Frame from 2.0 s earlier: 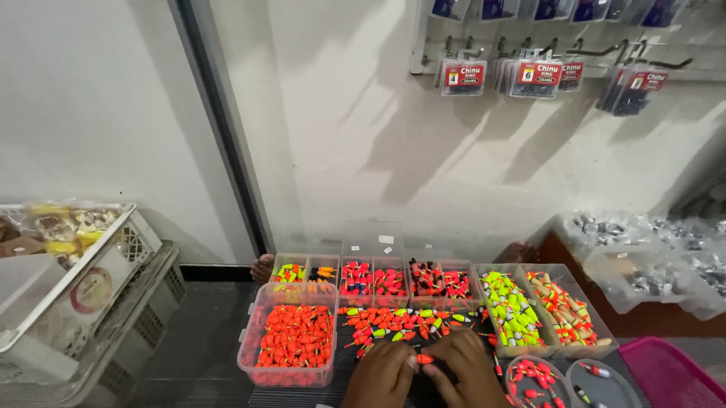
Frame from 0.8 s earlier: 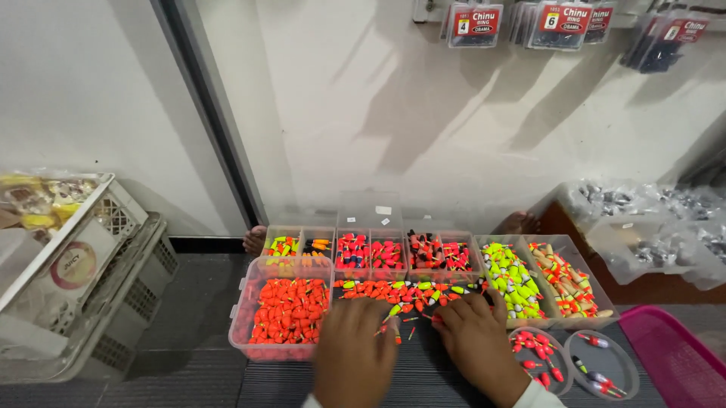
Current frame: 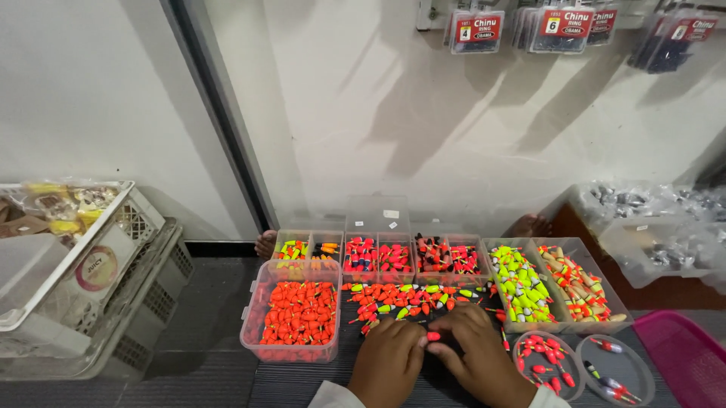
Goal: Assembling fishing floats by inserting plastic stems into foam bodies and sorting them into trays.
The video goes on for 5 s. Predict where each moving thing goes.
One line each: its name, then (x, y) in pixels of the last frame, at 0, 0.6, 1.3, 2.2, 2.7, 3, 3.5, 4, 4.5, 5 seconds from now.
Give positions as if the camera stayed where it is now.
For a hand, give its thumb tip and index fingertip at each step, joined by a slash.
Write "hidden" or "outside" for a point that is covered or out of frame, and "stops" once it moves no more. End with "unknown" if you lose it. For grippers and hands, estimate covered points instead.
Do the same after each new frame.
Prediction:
right hand: (428, 347)/(431, 330) (432, 345)/(431, 334) (435, 347)/(433, 330) (434, 348)/(434, 342) (438, 347)/(440, 346) (440, 348)/(439, 345) (440, 346)/(439, 344) (436, 349)/(433, 337) (434, 348)/(436, 344) (437, 347)/(439, 343)

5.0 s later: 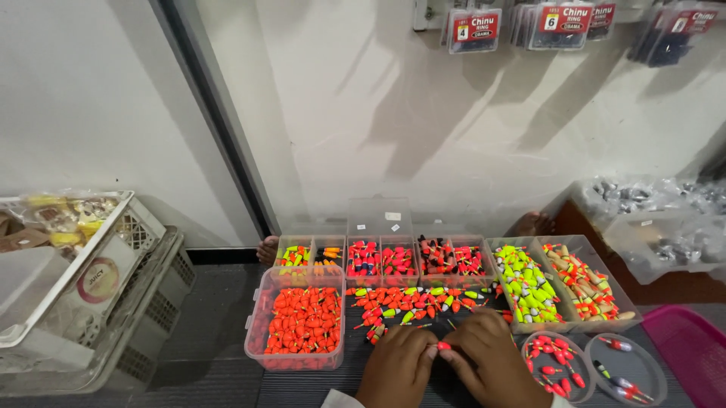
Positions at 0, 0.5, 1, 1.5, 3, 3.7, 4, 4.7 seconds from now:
left hand: (433, 348)/(435, 349) (402, 343)/(408, 340) (398, 347)/(402, 337) (408, 347)/(409, 337) (414, 335)/(413, 349) (412, 335)/(412, 348) (416, 333)/(418, 342) (422, 337)/(417, 355)
right hand: (443, 351)/(445, 346) (547, 358)/(567, 352) (438, 385)/(436, 366) (420, 352)/(416, 338) (421, 347)/(420, 339) (423, 346)/(423, 336) (425, 344)/(424, 337) (429, 341)/(426, 340)

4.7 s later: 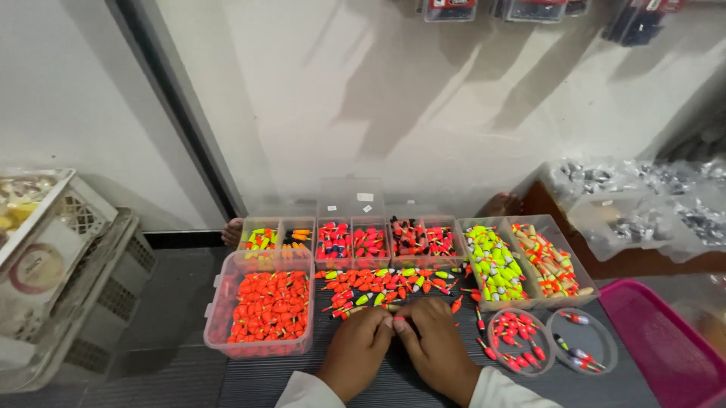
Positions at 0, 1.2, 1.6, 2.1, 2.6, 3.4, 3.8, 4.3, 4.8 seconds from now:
pink-red foam float: (398, 320) (451, 307) hidden hidden hidden hidden hidden hidden hidden
left hand: (391, 319)/(386, 336) (400, 333)/(400, 324) (402, 333)/(403, 325) (403, 332)/(404, 323) (406, 336)/(401, 338) (402, 339)/(403, 342) (404, 340)/(403, 344) (404, 342)/(400, 349) (404, 337)/(403, 343)
right hand: (398, 322)/(395, 321) (446, 316)/(449, 308) (518, 339)/(521, 327) (463, 342)/(472, 338) (414, 349)/(413, 340) (414, 349)/(415, 341) (412, 350)/(412, 342) (414, 347)/(415, 348) (412, 351)/(413, 339)

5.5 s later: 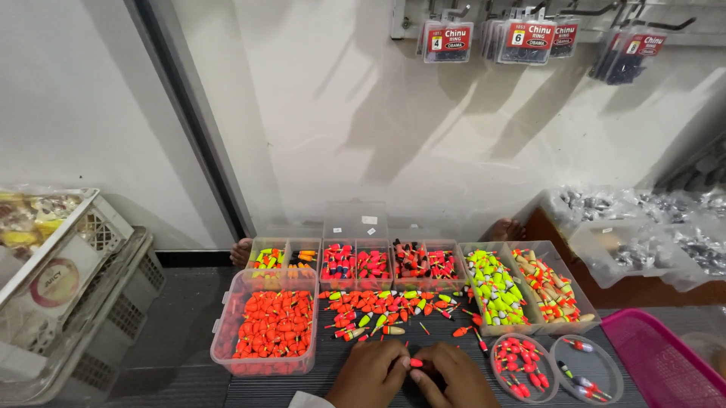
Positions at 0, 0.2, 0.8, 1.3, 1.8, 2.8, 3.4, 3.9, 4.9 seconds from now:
orange foam float: (461, 332) (461, 332) (461, 332) (461, 332) (461, 332) (461, 332) (456, 334) (442, 342) (411, 361)
right hand: (413, 373)/(413, 361) (413, 372)/(412, 365) (413, 370)/(414, 364) (413, 372)/(416, 364) (416, 371)/(418, 369) (519, 365)/(524, 350) (468, 340)/(470, 338) (415, 365)/(412, 354) (415, 364)/(423, 373)

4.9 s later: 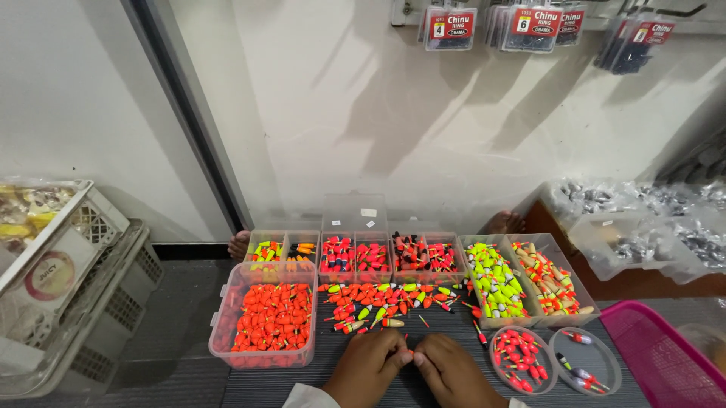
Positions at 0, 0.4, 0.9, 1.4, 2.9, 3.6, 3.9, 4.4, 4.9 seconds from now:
orange foam float: (410, 354) (408, 356) (407, 349) (412, 348) (410, 351) (407, 348) (407, 350) (406, 349) (313, 299)
left hand: (410, 354)/(399, 358) (403, 344)/(400, 356) (411, 355)/(410, 347) (407, 348)/(409, 343) (407, 346)/(400, 359) (411, 350)/(411, 352) (409, 354)/(408, 359) (413, 353)/(411, 356) (315, 306)/(307, 294)
right hand: (414, 357)/(422, 365) (415, 358)/(421, 365) (418, 354)/(422, 359) (419, 354)/(424, 362) (418, 355)/(419, 361) (419, 352)/(416, 359) (418, 354)/(419, 362) (419, 354)/(419, 363) (400, 318)/(396, 304)

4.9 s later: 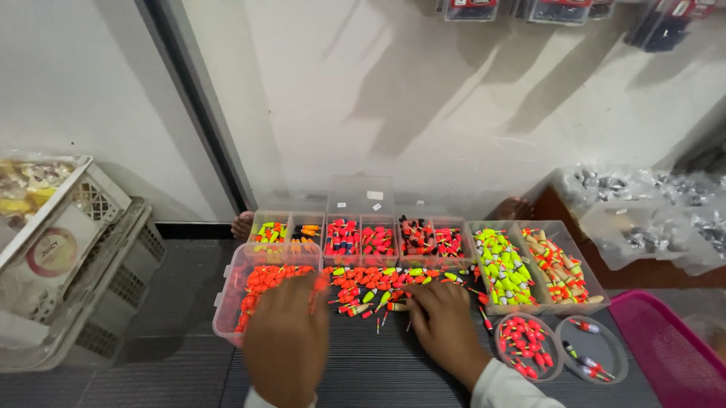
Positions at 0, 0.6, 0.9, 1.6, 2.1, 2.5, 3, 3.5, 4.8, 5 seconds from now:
left hand: (323, 289)/(315, 277) (413, 343)/(414, 338) (402, 328)/(406, 325) (392, 320)/(391, 308) (391, 317)/(392, 313) (390, 320)/(394, 311) (386, 307)/(391, 326) (388, 310)/(394, 322) (391, 312)/(398, 318) (395, 319)/(398, 323)
right hand: (408, 303)/(404, 290) (397, 309)/(405, 297) (401, 314)/(408, 300) (397, 307)/(402, 289) (408, 301)/(404, 290) (406, 299)/(409, 290) (398, 316)/(382, 301) (401, 315)/(385, 303) stops

